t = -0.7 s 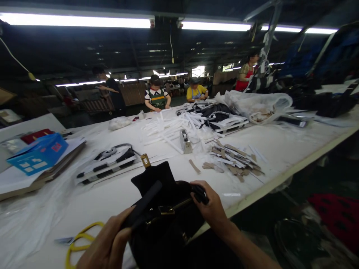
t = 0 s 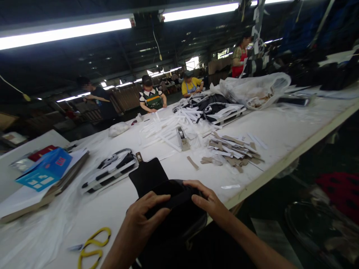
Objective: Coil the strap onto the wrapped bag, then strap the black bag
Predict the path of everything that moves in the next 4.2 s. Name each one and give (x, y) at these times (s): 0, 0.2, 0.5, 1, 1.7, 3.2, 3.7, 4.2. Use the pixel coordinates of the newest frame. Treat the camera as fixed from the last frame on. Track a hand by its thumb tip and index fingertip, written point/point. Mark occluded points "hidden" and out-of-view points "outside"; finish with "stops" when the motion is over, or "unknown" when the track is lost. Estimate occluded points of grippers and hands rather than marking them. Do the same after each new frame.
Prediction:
black handbag with gold clasp: (171, 217) (171, 215) (172, 216) (171, 216) (171, 217) (165, 226) (167, 228) (165, 218)
black leather strap: (171, 202) (172, 202) (174, 201) (179, 196) (181, 193) (178, 201) (179, 202) (179, 198)
left hand: (166, 207)/(169, 198) (164, 207)/(168, 199) (167, 207)/(170, 198) (176, 199)/(179, 190) (177, 199)/(179, 191) (176, 206)/(175, 201) (177, 204)/(173, 202) (175, 203)/(182, 195)
right hand: (192, 196)/(185, 184) (192, 200)/(185, 186) (187, 201)/(184, 186) (185, 200)/(182, 188) (183, 198)/(181, 186) (186, 204)/(179, 195) (185, 206)/(180, 197) (185, 202)/(183, 196)

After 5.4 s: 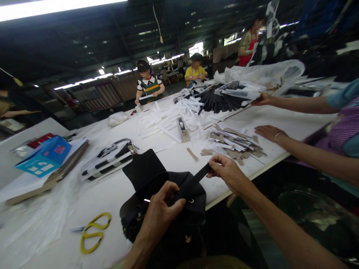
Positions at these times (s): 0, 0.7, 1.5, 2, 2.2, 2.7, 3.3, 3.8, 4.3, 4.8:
black leather strap: (190, 185) (190, 186) (190, 192) (183, 205) (183, 204) (182, 199) (181, 196) (182, 196) (179, 194) (179, 193)
left hand: (181, 200)/(178, 196) (185, 199)/(181, 193) (181, 202)/(181, 199) (182, 209)/(183, 202) (183, 207)/(183, 202) (182, 205)/(183, 194) (181, 202)/(181, 191) (177, 200)/(180, 193) (179, 198)/(180, 193) (177, 197)/(178, 190)
right hand: (207, 161)/(211, 165) (188, 183)/(189, 183) (222, 174)/(227, 158) (194, 204)/(192, 208) (194, 205)/(192, 207) (190, 199)/(187, 192) (190, 196)/(187, 192) (188, 198)/(186, 192) (188, 195)/(186, 194) (186, 197)/(187, 190)

